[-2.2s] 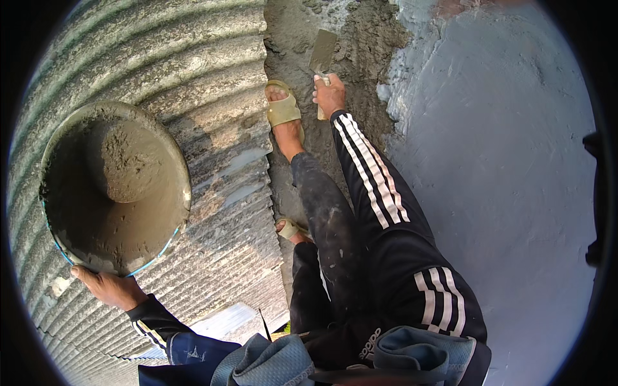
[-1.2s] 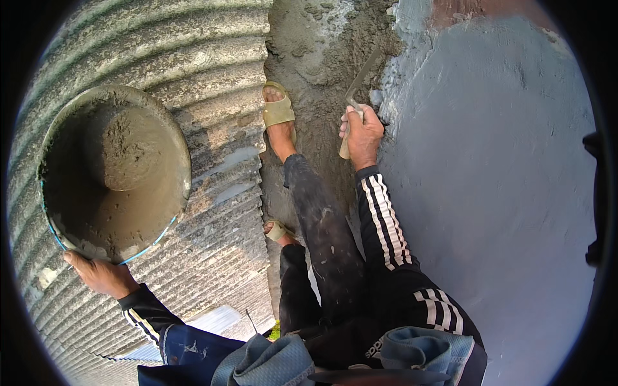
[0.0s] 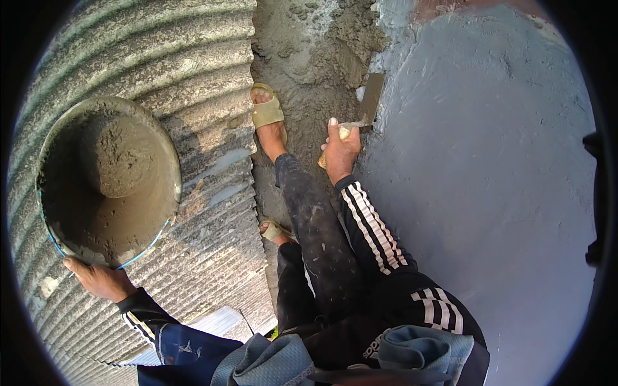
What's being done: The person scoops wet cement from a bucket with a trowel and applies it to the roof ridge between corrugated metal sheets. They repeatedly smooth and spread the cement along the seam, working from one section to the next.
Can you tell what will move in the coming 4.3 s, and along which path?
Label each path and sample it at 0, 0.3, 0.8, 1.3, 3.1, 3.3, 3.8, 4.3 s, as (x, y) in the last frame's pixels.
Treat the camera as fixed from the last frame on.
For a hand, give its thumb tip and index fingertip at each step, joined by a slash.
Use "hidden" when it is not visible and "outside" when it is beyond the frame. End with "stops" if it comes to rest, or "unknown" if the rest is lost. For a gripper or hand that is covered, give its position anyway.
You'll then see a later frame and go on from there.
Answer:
round cement bucket with blue handle: (109, 182) (109, 184) (108, 183) (106, 186) (136, 141) (141, 134) (141, 189) (141, 149)
metal trowel with wooden handle: (366, 115) (354, 82) (318, 89) (340, 92) (224, 115) (200, 122) (345, 48) (220, 131)
left hand: (69, 258)/(75, 245) (71, 256)/(74, 250) (70, 259)/(73, 247) (69, 258)/(71, 247) (74, 211)/(101, 218) (74, 221)/(96, 199) (80, 272)/(98, 250) (85, 222)/(110, 234)
right hand: (331, 118)/(335, 128) (327, 88)/(330, 98) (298, 102)/(305, 108) (319, 99)/(323, 106) (241, 130)/(245, 118) (234, 138)/(243, 122) (335, 62)/(332, 64) (233, 128)/(237, 124)

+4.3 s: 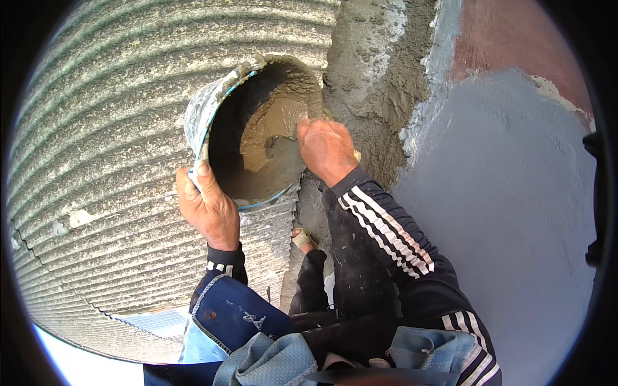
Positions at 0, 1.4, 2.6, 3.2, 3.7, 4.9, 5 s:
round cement bucket with blue handle: (254, 132) (198, 142) (201, 138) (225, 122) (235, 85) (201, 120) (200, 122)
metal trowel with wooden handle: (297, 138) (374, 65) (353, 71) (301, 110) (278, 95) (399, 50) (402, 50)
left hand: (193, 164)/(206, 180) (122, 180)/(130, 185) (126, 175)/(142, 172) (153, 156)/(169, 165) (149, 129)/(171, 133) (120, 150)/(136, 154) (118, 153)/(133, 157)
right hand: (308, 138)/(311, 136) (371, 74)/(375, 77) (366, 97)/(372, 90) (318, 123)/(319, 115) (309, 107)/(307, 98) (393, 59)/(398, 64) (396, 59)/(402, 64)

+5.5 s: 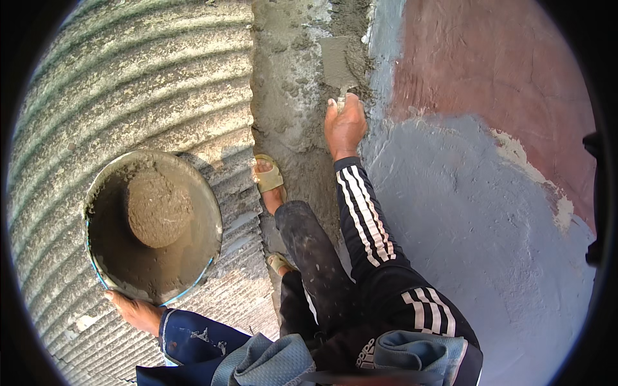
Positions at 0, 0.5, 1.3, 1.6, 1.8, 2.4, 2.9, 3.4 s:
metal trowel with wooden handle: (341, 77) (340, 64) (344, 55) (348, 55) (356, 76) (337, 80) (360, 103) (345, 119)
right hand: (330, 102)/(342, 97) (331, 85)/(329, 86) (316, 65)/(328, 67) (324, 64)/(334, 67) (330, 87)/(338, 89) (312, 91)/(324, 93) (323, 116)/(336, 118) (318, 135)/(329, 136)

